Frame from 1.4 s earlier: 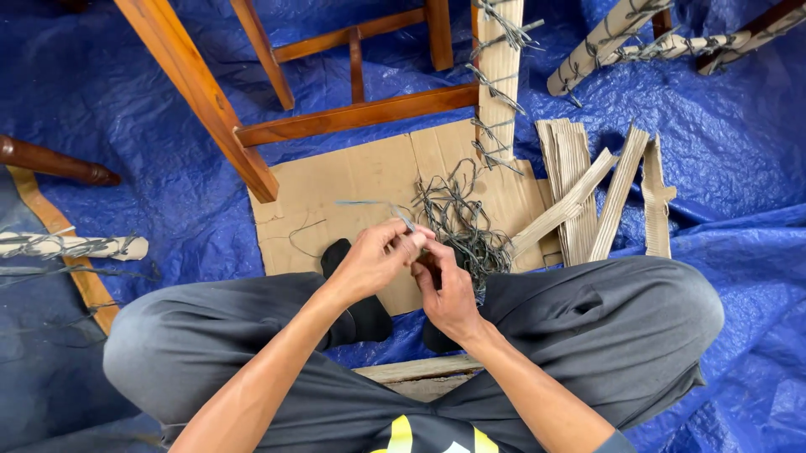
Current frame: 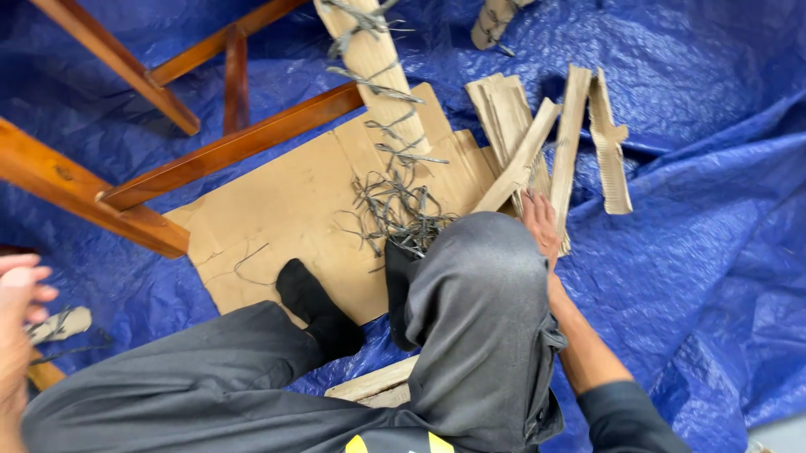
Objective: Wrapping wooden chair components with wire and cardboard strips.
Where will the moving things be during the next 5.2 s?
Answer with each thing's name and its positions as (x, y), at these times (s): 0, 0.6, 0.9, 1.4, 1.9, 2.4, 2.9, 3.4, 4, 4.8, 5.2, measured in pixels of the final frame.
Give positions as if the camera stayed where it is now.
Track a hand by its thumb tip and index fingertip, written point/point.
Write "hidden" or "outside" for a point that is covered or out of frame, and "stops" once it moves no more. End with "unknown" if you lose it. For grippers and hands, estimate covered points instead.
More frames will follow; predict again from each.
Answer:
creased cardboard strip with a torn tab: (519, 166) (558, 111) outside (243, 159) (187, 124) (276, 147) (270, 159) (281, 160) (280, 164) (272, 158) (258, 162)
length of gray tying wire: hidden (565, 141) (460, 169) (280, 172) (277, 160) (357, 96) (344, 101) outside outside outside (292, 66)
left hand: (24, 320)/(39, 294) (60, 291)/(62, 275) (135, 303)/(78, 218) (66, 143)/(78, 136) outside/(7, 135) (174, 213)/(188, 225) (200, 202)/(187, 176) (216, 204)/(211, 181) (225, 202)/(210, 170) (202, 184)/(186, 153) (202, 186)/(187, 154)
right hand: (521, 218)/(529, 192) (559, 132)/(562, 139) (460, 88)/(466, 78) (254, 213)/(261, 187) (248, 193)/(264, 172) (336, 123)/(335, 107) (334, 119)/(331, 110) outside outside (369, 20)/outside (317, 110)/(290, 86)

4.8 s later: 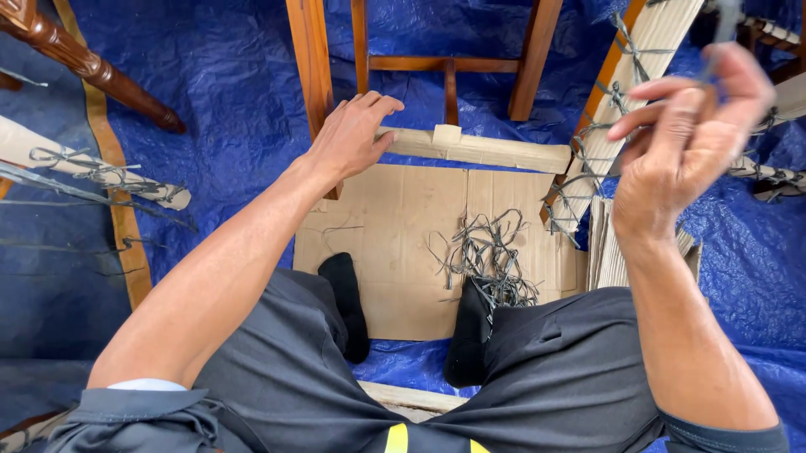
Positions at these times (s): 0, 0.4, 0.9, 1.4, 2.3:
length of gray tying wire: (717, 53) (599, 88) (603, 96) (591, 110) (586, 113)
left hand: (391, 136)/(398, 107) (394, 138)/(400, 108) (390, 136)/(398, 107) (387, 135)/(394, 107) (449, 121)/(455, 108)
right hand: (699, 87)/(722, 50) (591, 127)/(582, 100) (591, 148)/(590, 109) (588, 167)/(582, 129) (542, 173)/(563, 136)

